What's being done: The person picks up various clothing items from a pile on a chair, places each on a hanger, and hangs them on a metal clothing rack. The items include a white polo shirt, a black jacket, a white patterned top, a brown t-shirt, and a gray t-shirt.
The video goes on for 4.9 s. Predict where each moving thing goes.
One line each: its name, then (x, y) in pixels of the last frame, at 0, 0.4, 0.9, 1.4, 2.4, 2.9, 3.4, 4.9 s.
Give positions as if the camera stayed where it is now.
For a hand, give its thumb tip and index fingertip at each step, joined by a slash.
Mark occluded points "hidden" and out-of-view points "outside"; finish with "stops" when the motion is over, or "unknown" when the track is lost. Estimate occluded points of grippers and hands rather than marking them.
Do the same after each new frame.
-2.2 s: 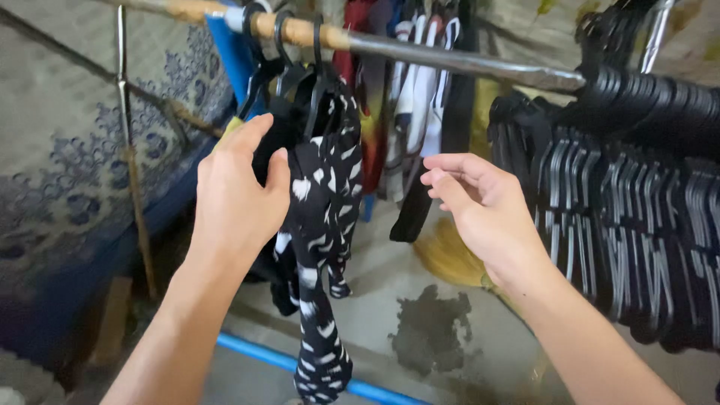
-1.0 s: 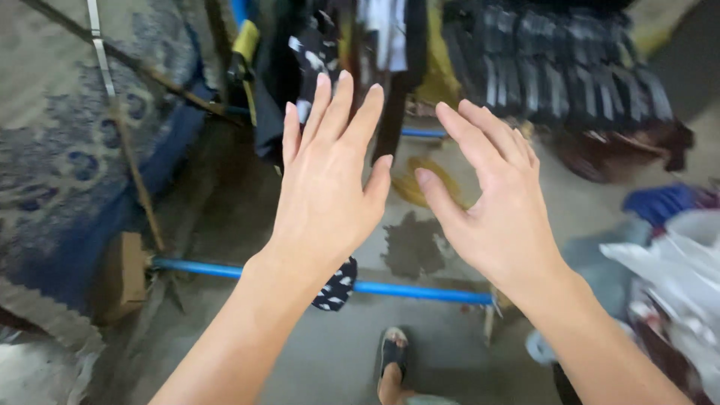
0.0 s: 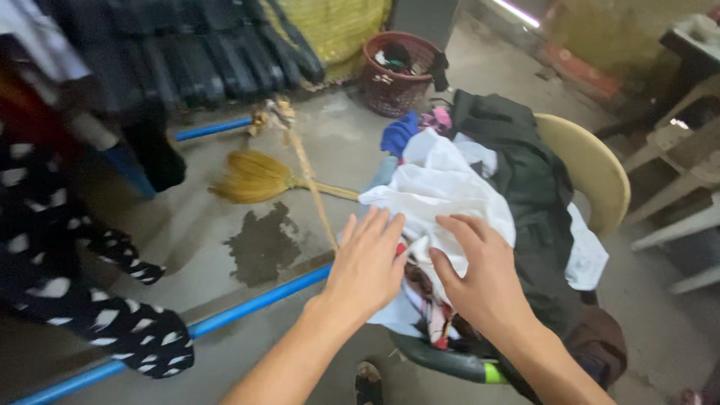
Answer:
white polo shirt: (444, 202) (444, 202) (448, 213) (380, 192) (137, 287) (60, 260) (113, 256) (89, 236)
left hand: (404, 257)/(401, 213) (434, 268)/(441, 269) (429, 216)/(422, 230) (306, 97)/(329, 92) (54, 137)/(28, 118) outside outside outside
right hand: (431, 251)/(435, 220) (458, 251)/(453, 236) (468, 217)/(456, 208) (423, 147)/(408, 137) (103, 141)/(122, 143) (37, 74)/(53, 92) (156, 132)/(155, 134) (190, 105)/(184, 93)

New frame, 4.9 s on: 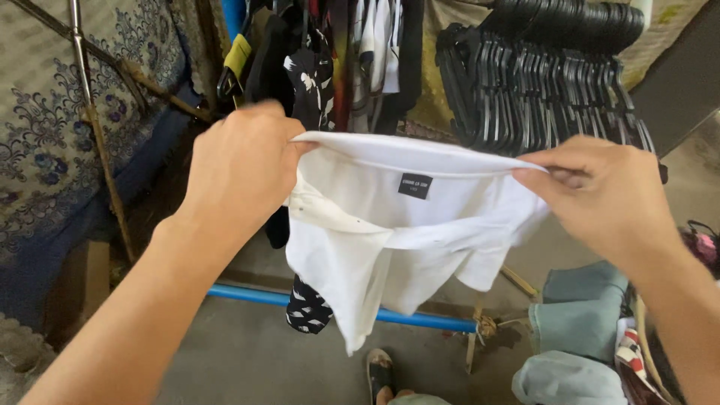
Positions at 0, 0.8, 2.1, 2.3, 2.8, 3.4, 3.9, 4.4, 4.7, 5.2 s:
white polo shirt: (394, 236) (327, 208) (334, 179) (334, 186) (339, 201) (319, 209) (316, 219) (310, 222) (321, 223) (334, 213)
black plastic hanger: hidden hidden (448, 109) (448, 111) (451, 105) (483, 83) (458, 142) (492, 47) (418, 60) (430, 139)
left hand: (303, 141)/(284, 161) (338, 80)/(331, 90) (354, 77)/(352, 89) (358, 85)/(353, 97) (355, 95)/(352, 107) (344, 99)/(335, 104) (326, 104)/(316, 117) (339, 80)/(328, 112) (338, 50)/(338, 77) (259, 61)/(263, 81)
right hand: (522, 174)/(518, 162) (453, 139)/(448, 143) (456, 87)/(469, 83) (460, 76)/(473, 73) (465, 69)/(477, 74) (479, 35)/(472, 57) (480, 125)/(469, 132) (501, 94)/(513, 92) (452, 116)/(450, 107) (473, 134)/(461, 128)

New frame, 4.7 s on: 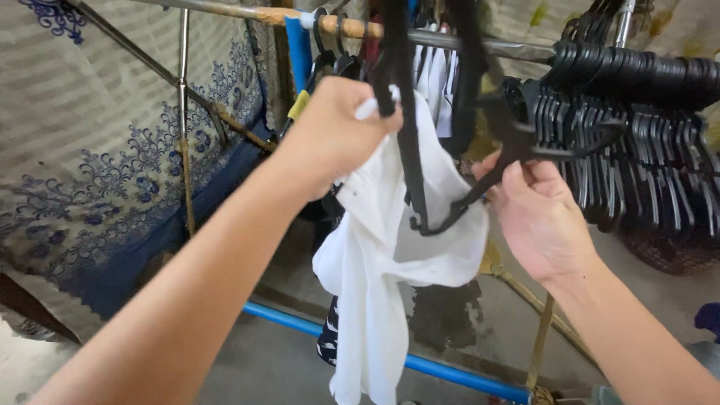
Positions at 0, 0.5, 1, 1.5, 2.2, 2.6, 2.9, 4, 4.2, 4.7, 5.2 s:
white polo shirt: (380, 259) (389, 250) (411, 268) (422, 263) (423, 244) (418, 260) (441, 278) (490, 306) (526, 314) (544, 288) (433, 200)
black plastic hanger: (472, 118) (482, 186) (435, 191) (463, 160) (465, 129) (477, 145) (488, 138) (491, 188) (516, 198) (523, 162) (439, 92)
left hand: (404, 113)/(403, 135) (337, 121)/(338, 136) (398, 175)/(382, 186) (353, 176)/(312, 198) (330, 155)/(305, 185) (336, 157)/(309, 185) (359, 111)/(388, 95) (353, 183)/(359, 179) (324, 179)/(331, 179) (318, 162)/(326, 162) (335, 112)/(338, 109)
right hand: (505, 167)/(503, 159) (525, 183)/(512, 177) (465, 178)/(455, 168) (493, 138)/(490, 140) (628, 112)/(607, 106) (543, 164)/(539, 166) (559, 155)/(564, 163) (604, 209)/(561, 220) (619, 228)/(573, 232) (588, 202)/(558, 209) (459, 125)/(450, 136)

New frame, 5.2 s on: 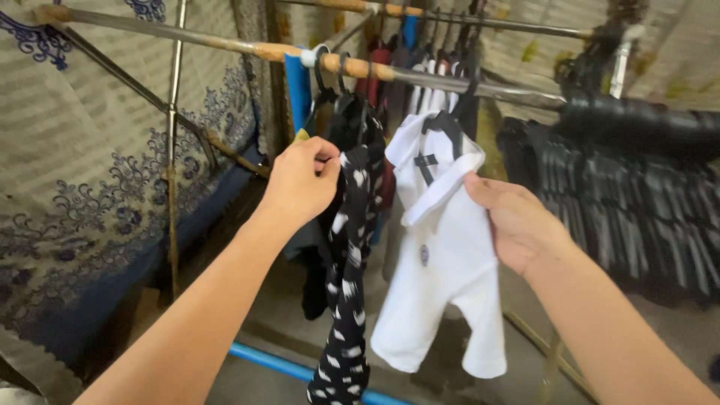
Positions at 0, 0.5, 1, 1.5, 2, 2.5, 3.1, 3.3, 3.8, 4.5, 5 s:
white polo shirt: (439, 253) (401, 200) (398, 196) (387, 196) (391, 195) (375, 196) stops
black plastic hanger: (441, 141) (401, 110) (398, 109) (391, 107) (394, 107) (379, 108) (379, 108) (379, 108) hidden hidden hidden
left hand: (335, 163)/(338, 158) (362, 122)/(355, 113) (372, 132)/(361, 116) (364, 137)/(359, 121) (357, 139)/(356, 130) (337, 148)/(341, 138) (335, 199)/(331, 165) (343, 237)/(340, 199) (477, 324)/(481, 271) outside outside
right hand: (464, 177)/(453, 184) (410, 140)/(408, 148) (395, 143)/(394, 152) (385, 140)/(386, 150) (395, 146)/(396, 150) (400, 155)/(401, 148) (399, 207)/(411, 175) (409, 245)/(424, 205) (572, 373)/(599, 315) outside outside

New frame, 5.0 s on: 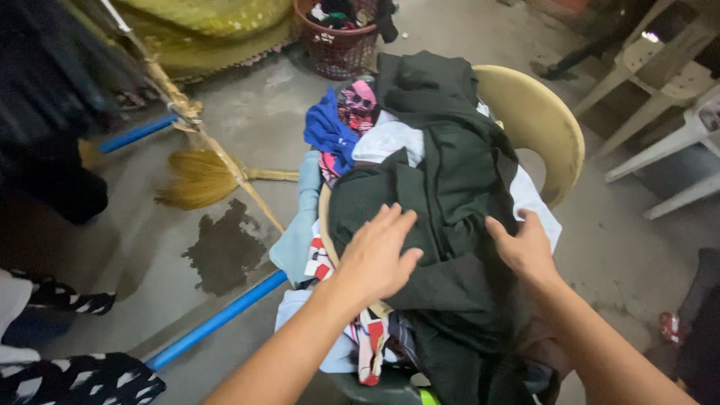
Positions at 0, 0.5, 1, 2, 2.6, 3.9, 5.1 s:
black jacket: (450, 214) (444, 210) (409, 225) outside outside outside outside
left hand: (419, 252)/(413, 214) (406, 223)/(404, 166) (347, 188)/(366, 162) outside unknown
right hand: (489, 221)/(521, 213) (486, 179)/(481, 163) (371, 273)/(401, 211) (8, 165)/outside outside outside outside

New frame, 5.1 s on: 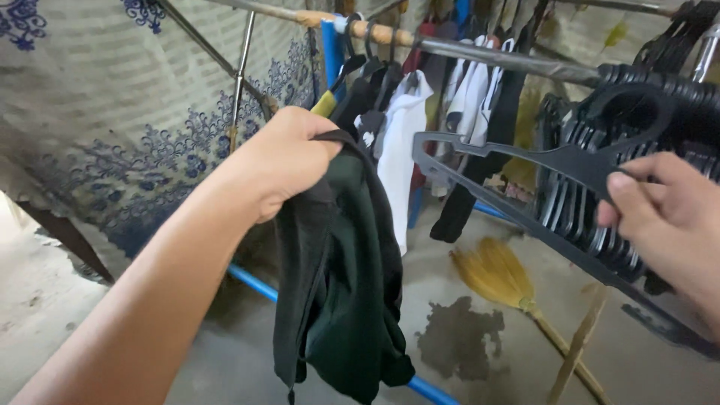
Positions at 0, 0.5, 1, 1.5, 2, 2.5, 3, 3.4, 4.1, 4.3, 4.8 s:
black jacket: (340, 270) (291, 281) (254, 301) (227, 320) (212, 282) (226, 286) (224, 290) (225, 280) (275, 298) (282, 292) (285, 282)
black plastic hanger: (574, 197) (490, 202) (386, 208) (284, 223) (307, 175) (334, 136) (312, 162) (254, 156) (281, 192) (276, 171) (289, 148)
left hand: (333, 150)/(355, 169) (271, 154)/(296, 160) (217, 159)/(251, 158) (236, 166)/(242, 178) (212, 151)/(211, 152) (188, 122)/(188, 130) (171, 152)/(177, 159) (99, 161)/(91, 185) (188, 212)/(192, 215) (179, 191)/(180, 190) (223, 172)/(208, 184)

